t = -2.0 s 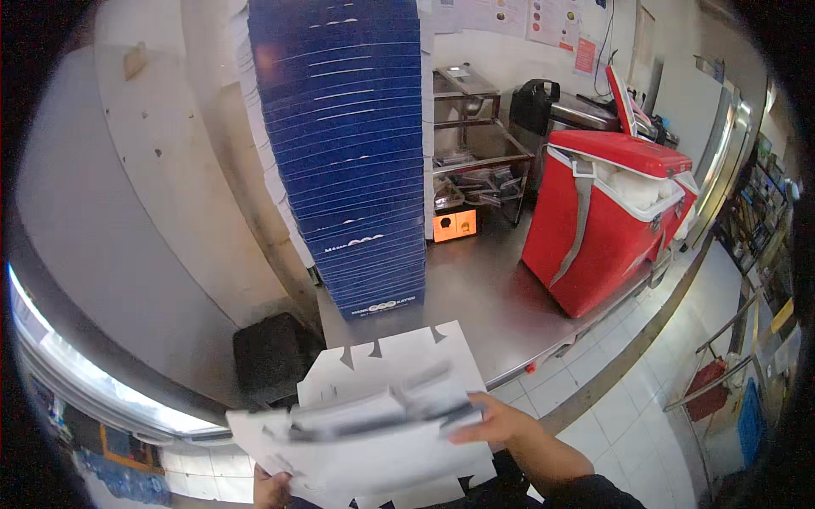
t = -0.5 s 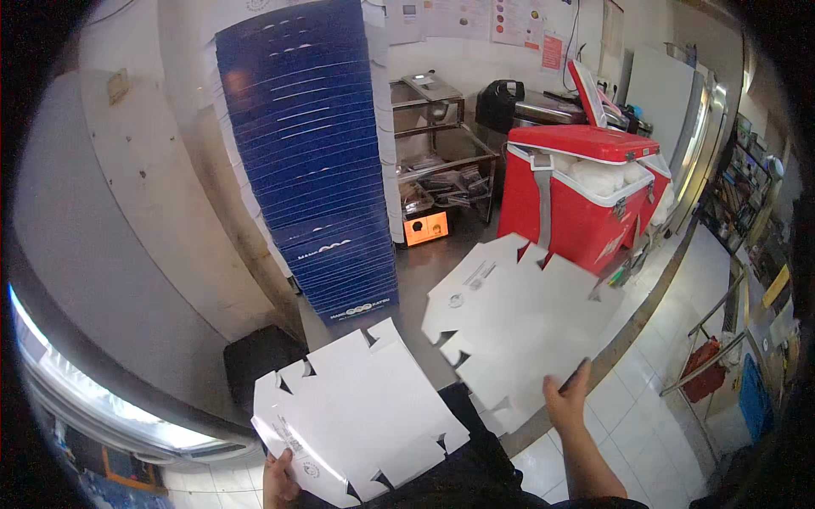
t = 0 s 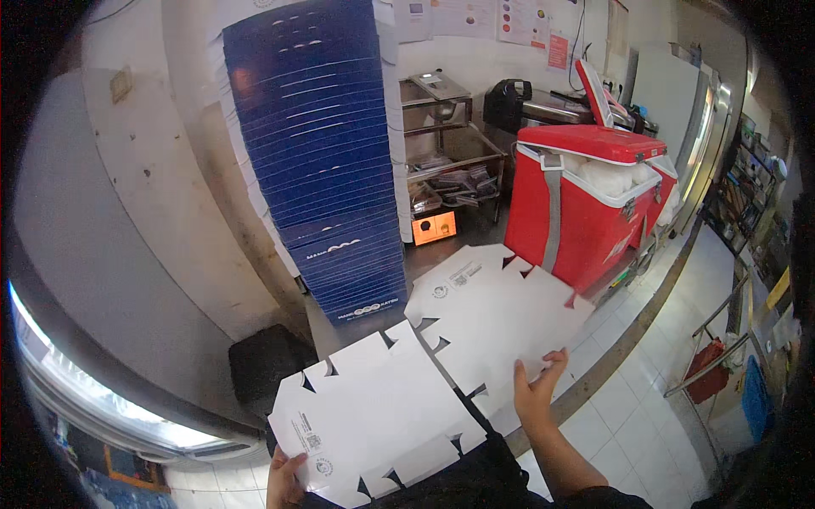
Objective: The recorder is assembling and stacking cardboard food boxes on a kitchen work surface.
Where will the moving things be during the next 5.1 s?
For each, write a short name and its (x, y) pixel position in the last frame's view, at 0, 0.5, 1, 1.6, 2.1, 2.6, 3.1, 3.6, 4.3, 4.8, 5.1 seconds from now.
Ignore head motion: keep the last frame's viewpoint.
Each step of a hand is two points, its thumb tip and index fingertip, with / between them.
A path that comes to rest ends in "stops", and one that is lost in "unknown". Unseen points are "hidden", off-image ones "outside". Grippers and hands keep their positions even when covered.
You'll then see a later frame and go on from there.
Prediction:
bunch of flat white and blue box blanks: (376, 417) (333, 416) (335, 388) (330, 366) (328, 381) (323, 369) (339, 367) (343, 378) (353, 387) (346, 360) (331, 360)
left hand: (304, 457)/(295, 433) (265, 462)/(249, 423) (243, 448)/(210, 415) (261, 418)/(223, 391) (240, 408)/(215, 392) (247, 410)/(220, 399) (256, 394)/(220, 375) (280, 408)/(261, 389) (245, 434)/(231, 419) (265, 397)/(261, 391) (265, 382)/(266, 379)
right hand: (522, 367)/(544, 355) (438, 416)/(444, 366) (428, 379)/(448, 333) (410, 367)/(417, 333) (409, 356)/(414, 339) (409, 365)/(419, 344) (410, 356)/(419, 334) (413, 348)/(425, 320) (425, 363)/(425, 345) (423, 354)/(425, 339) (414, 338)/(424, 308)

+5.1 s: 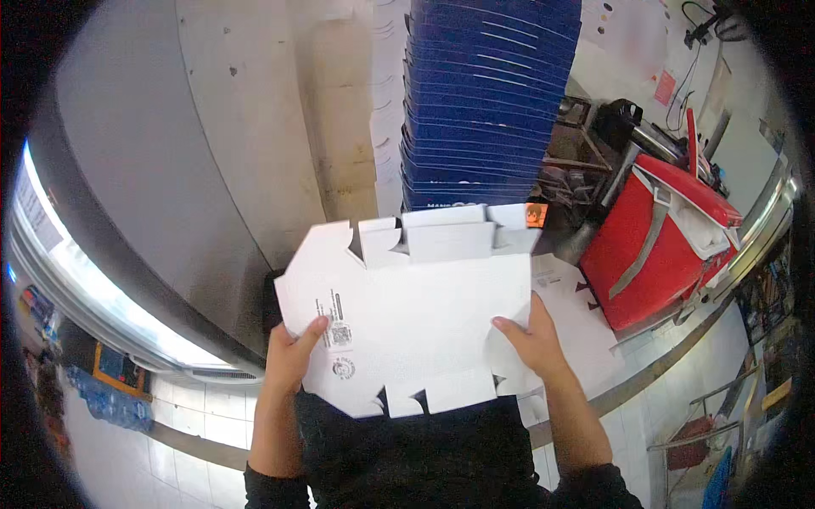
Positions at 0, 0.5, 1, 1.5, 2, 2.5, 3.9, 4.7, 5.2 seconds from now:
bunch of flat white and blue box blanks: (407, 318) (413, 383) (425, 378) (419, 407) (420, 287) (412, 316) (384, 393) (417, 392) (400, 380)
left hand: (324, 324)/(322, 321) (337, 399)/(339, 398) (330, 379)/(328, 362) (327, 393)/(327, 385) (312, 279)/(315, 277) (323, 319)/(322, 323) (334, 424)/(336, 414) (395, 455)/(386, 410) (304, 389)/(300, 358)
right hand: (498, 318)/(513, 290) (476, 361)/(487, 337) (522, 337)/(524, 335) (495, 380)/(491, 366) (504, 311)/(507, 298) (497, 312)/(505, 295) (449, 380)/(449, 349) (437, 450)/(427, 431) (481, 331)/(475, 313)

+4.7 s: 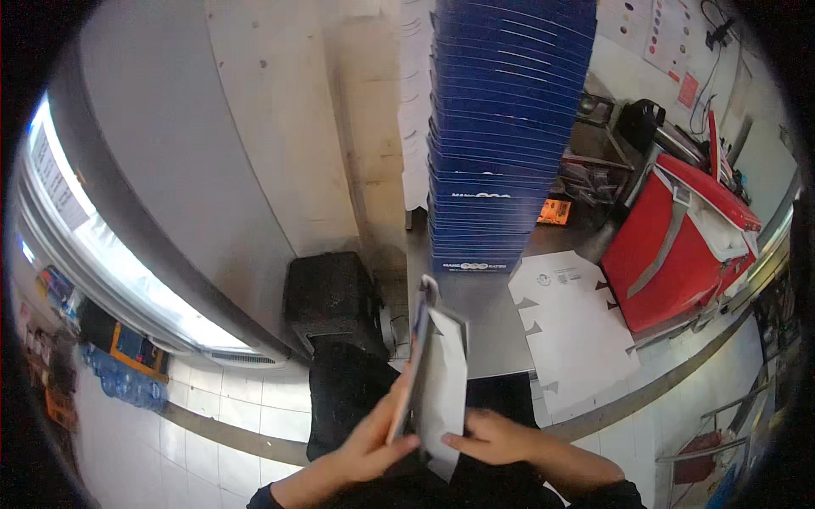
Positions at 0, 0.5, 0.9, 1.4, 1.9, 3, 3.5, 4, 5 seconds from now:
bunch of flat white and blue box blanks: (433, 379) (418, 368) (425, 369) (432, 371) (430, 387) (422, 388) (431, 385) (426, 370) (433, 351)
left hand: (406, 440)/(402, 395) (323, 372)/(321, 343) (444, 323)/(447, 280) (455, 324)/(458, 294) (447, 331)/(449, 313) (396, 345)/(397, 309) (406, 380)/(396, 351) (434, 446)/(448, 408) (450, 389)/(446, 385)
right hand: (448, 438)/(439, 419) (499, 325)/(495, 306) (492, 328)/(485, 302) (494, 321)/(479, 293) (486, 358)/(484, 344) (491, 351)/(487, 339) (488, 349)/(483, 335) (480, 319)/(478, 314) (496, 424)/(495, 392)

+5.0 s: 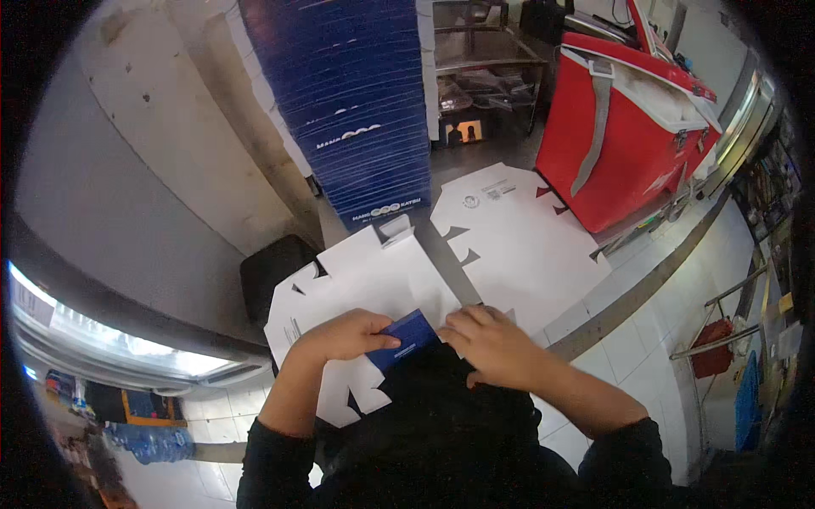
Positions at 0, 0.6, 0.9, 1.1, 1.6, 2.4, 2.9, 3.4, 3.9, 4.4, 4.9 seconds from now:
bunch of flat white and blue box blanks: (363, 312) (369, 309) (362, 308) (361, 311) (400, 291) (470, 259) stops
blue and orange cardboard food box: hidden hidden hidden hidden hidden (380, 278) (276, 357) (307, 349) (368, 267) (372, 271) (375, 310)
left hand: (396, 346)/(395, 342) (403, 397)/(386, 366) (357, 408)/(353, 382) (344, 387)/(345, 375) (370, 359)/(375, 352) (331, 425)/(349, 373) (289, 363)/(260, 330) (337, 372)/(323, 333) (354, 373)/(351, 352) (357, 375)/(350, 344) (367, 402)/(373, 369)
right hand: (455, 371)/(444, 337) (442, 335)/(444, 324) (437, 335)/(440, 324) (443, 339)/(444, 328) (490, 328)/(490, 313) (458, 269)/(445, 240) (406, 371)/(380, 353) (389, 377)/(379, 353) (389, 344)/(363, 325) (376, 330)/(377, 307) (414, 285)/(436, 225)

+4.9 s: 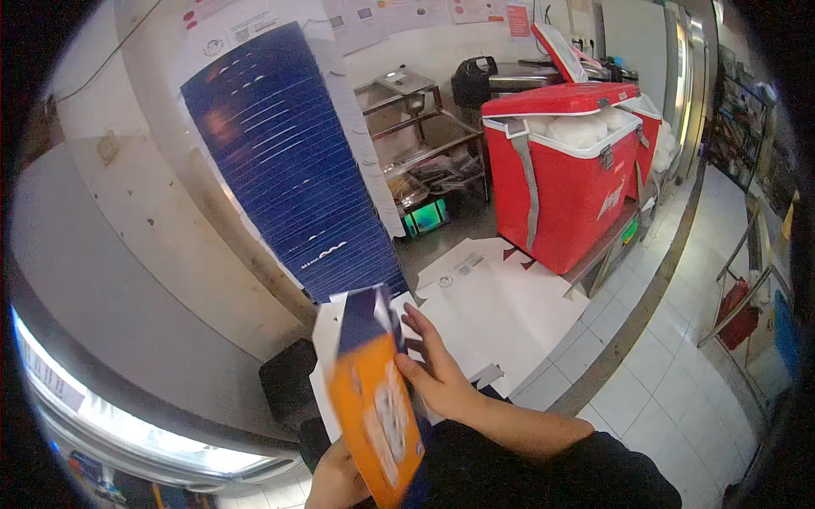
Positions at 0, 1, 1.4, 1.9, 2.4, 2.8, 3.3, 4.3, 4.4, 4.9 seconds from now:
blue and orange cardboard food box: (369, 388) (313, 418) (314, 433) (302, 406) (361, 390) (355, 389) (325, 296) (233, 35) (231, 38) (239, 50)
left hand: (380, 465)/(379, 437) (269, 431)/(278, 410) (300, 445)/(281, 428) (325, 439)/(319, 420) (364, 434)/(354, 420) (375, 440)/(359, 421) (213, 385)/(157, 366) (183, 90)/(184, 88) (184, 93)/(189, 94) (192, 92)/(202, 82)
right hand: (393, 363)/(403, 313) (405, 485)/(367, 448) (389, 463)/(365, 436) (378, 444)/(357, 414) (385, 427)/(382, 411) (382, 428)/(379, 413) (488, 325)/(477, 293) (281, 19)/(288, 29) outside/(288, 9) (304, 8)/(284, 20)

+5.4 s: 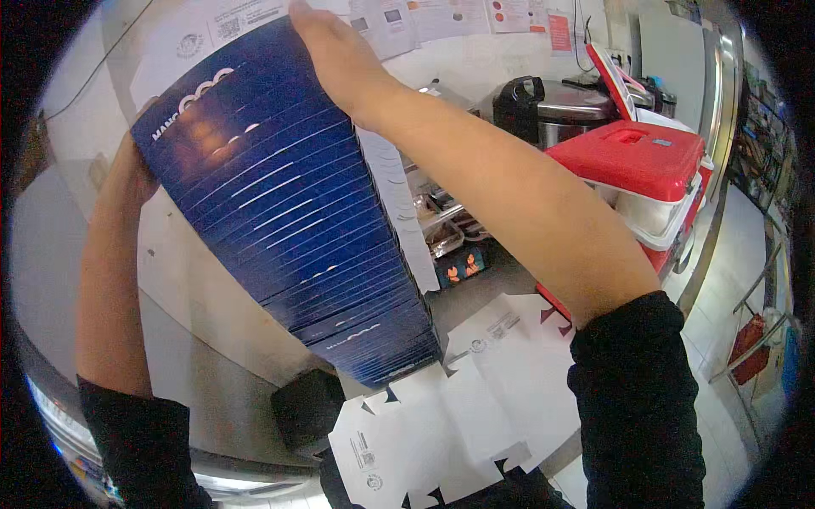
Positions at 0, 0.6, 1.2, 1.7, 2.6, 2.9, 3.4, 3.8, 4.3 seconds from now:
blue and orange cardboard food box: hidden (424, 438) (434, 434) (378, 464) (327, 497) (431, 462) (388, 469) (398, 461) (385, 466)
left hand: (157, 99)/(179, 96) (414, 415)/(415, 386) (401, 409)/(405, 404) (334, 458)/(302, 440) (384, 508)/(378, 491) outside/(396, 491) outside/(391, 506) (386, 501)/(370, 499) (350, 486)/(340, 473)
right hand: (290, 14)/(283, 33) (500, 407)/(501, 378) (496, 429)/(509, 384) (453, 448)/(431, 453) outside/(396, 508) (432, 489)/(422, 475) (448, 474)/(451, 446) (456, 418)/(459, 378) (432, 491)/(418, 452)

